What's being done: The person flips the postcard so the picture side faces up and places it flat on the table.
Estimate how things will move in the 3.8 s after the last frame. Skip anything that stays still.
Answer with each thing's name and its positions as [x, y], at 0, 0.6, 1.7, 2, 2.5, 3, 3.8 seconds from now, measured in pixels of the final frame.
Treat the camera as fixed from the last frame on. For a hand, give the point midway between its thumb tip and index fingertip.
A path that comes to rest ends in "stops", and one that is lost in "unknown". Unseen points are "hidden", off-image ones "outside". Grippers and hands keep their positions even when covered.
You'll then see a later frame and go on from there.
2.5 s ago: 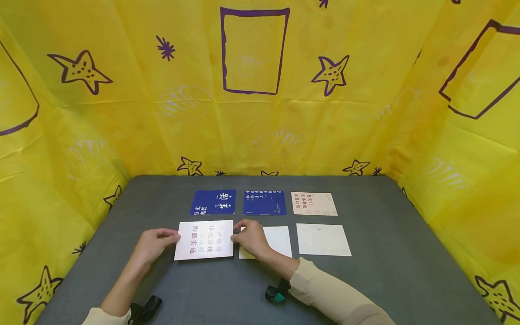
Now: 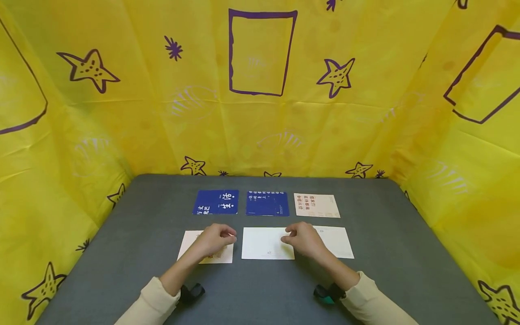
left hand: [232, 241] [241, 246] [237, 251] [235, 249] [237, 248] [237, 247] [238, 243]
right hand: [281, 238] [285, 245] [290, 244] [291, 243] [292, 243] [292, 242] [293, 238]

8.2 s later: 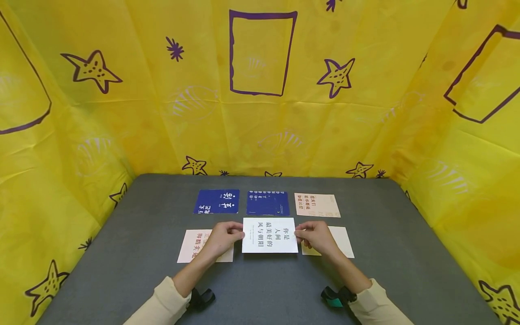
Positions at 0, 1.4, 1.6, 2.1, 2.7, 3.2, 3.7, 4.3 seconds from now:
left hand: [241, 234] [240, 244] [241, 244] [245, 241] [274, 236] [292, 240] [302, 241] [304, 242]
right hand: [293, 235] [291, 242] [291, 243] [296, 240] [315, 237] [338, 236] [344, 240] [344, 240]

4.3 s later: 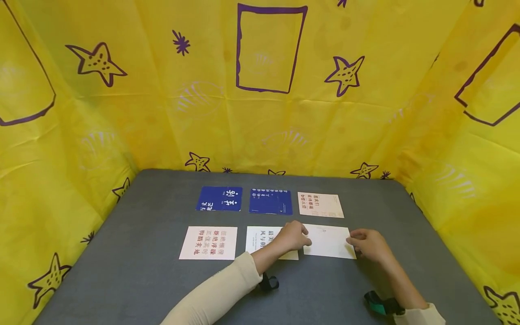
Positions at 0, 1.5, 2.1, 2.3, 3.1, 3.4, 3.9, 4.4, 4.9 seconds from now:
red postcard with white back: [328, 241] [332, 240] [334, 236] [333, 235] [335, 232] [334, 231] [333, 233] [330, 235] [329, 238]

